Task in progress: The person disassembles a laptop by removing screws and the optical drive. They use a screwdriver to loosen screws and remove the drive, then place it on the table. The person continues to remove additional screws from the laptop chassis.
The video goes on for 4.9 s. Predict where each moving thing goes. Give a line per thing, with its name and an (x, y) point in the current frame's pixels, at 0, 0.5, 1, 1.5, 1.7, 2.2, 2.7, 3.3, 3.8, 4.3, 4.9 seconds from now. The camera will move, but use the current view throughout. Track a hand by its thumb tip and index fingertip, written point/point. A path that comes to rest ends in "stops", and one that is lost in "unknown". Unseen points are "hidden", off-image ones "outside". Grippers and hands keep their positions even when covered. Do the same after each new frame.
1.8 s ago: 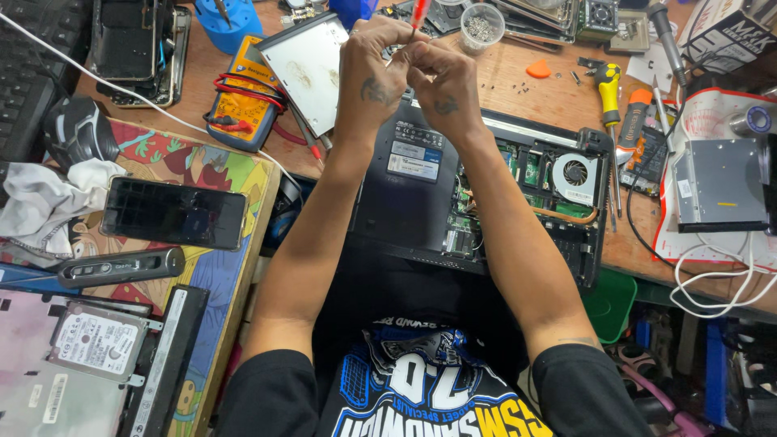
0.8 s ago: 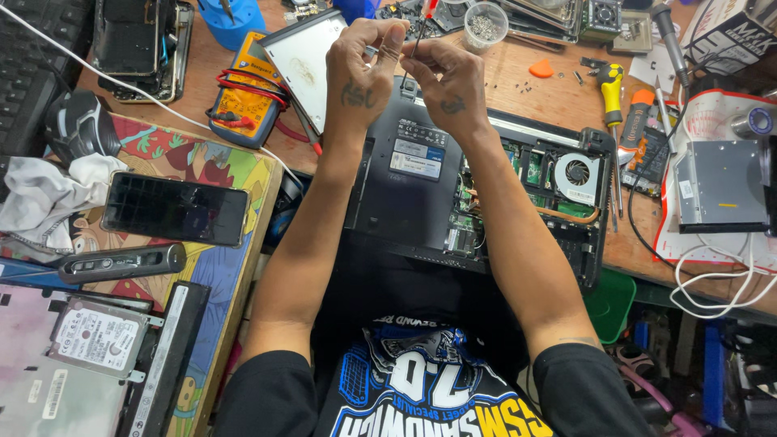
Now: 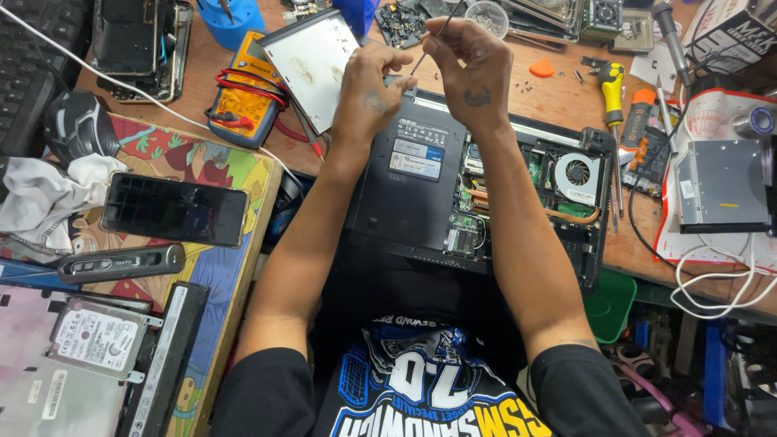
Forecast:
red-handled screwdriver: (447, 21) (513, 5) (492, 21) (663, 75) (729, 94) (722, 105) (696, 107) (702, 103) (710, 99) (721, 97) (728, 98)
left hand: (415, 78)/(409, 55) (440, 64)/(440, 64) (462, 37)/(467, 30) (552, 89)/(561, 79) (588, 115)/(597, 108) (617, 124)/(629, 123) (671, 123)/(701, 95) (706, 109)/(727, 91) (749, 111)/(714, 95) (760, 109)/(762, 91) outside/(741, 94)
right hand: (426, 41)/(430, 25) (487, 16)/(493, 4) (489, 20)/(497, 3) (652, 73)/(666, 68) (663, 115)/(684, 107) (656, 124)/(667, 123) (654, 128)/(661, 129) (654, 136)/(656, 139) (631, 138)/(641, 138) (638, 140)/(642, 140) (680, 112)/(686, 119)

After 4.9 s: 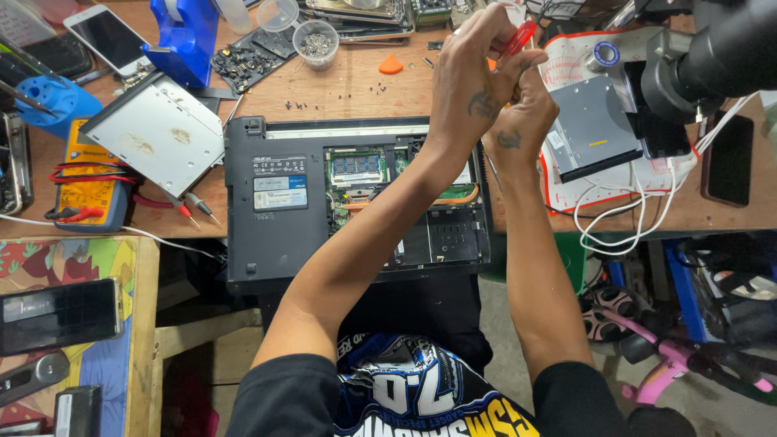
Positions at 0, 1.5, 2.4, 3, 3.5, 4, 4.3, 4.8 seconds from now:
red-handled screwdriver: (509, 53) (512, 52) (517, 55) (506, 56) (510, 53) (520, 63) (516, 69) (509, 62)
left hand: (548, 57)/(505, 49) (535, 57)/(503, 42) (544, 66)/(509, 41) (551, 57)/(495, 41) (514, 75)/(516, 43) (500, 77)/(505, 62) (504, 89)/(500, 77) (498, 82)/(491, 72)
right hand: (486, 77)/(497, 81) (481, 95)/(489, 93) (497, 95)/(491, 100) (477, 96)/(480, 85) (491, 94)/(493, 102) (485, 94)/(489, 95) (487, 95)/(487, 93) (486, 92)/(487, 88)

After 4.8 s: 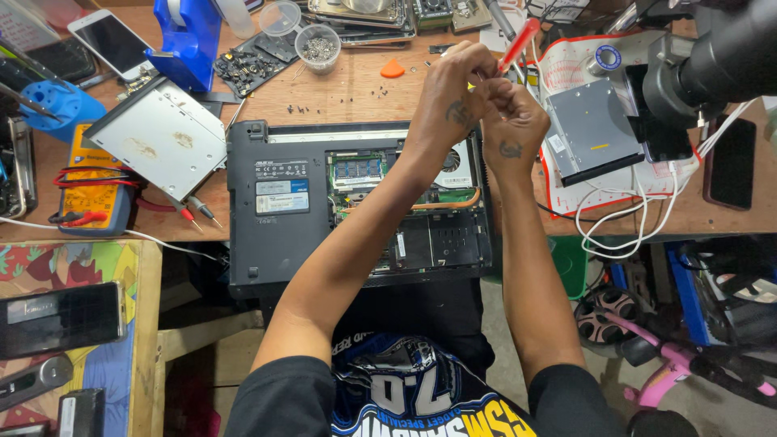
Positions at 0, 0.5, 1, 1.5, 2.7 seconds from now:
left hand: (494, 84)/(488, 74) (498, 80)/(484, 74) (492, 76)/(491, 67) (467, 73)/(471, 67) (488, 74)/(475, 63)

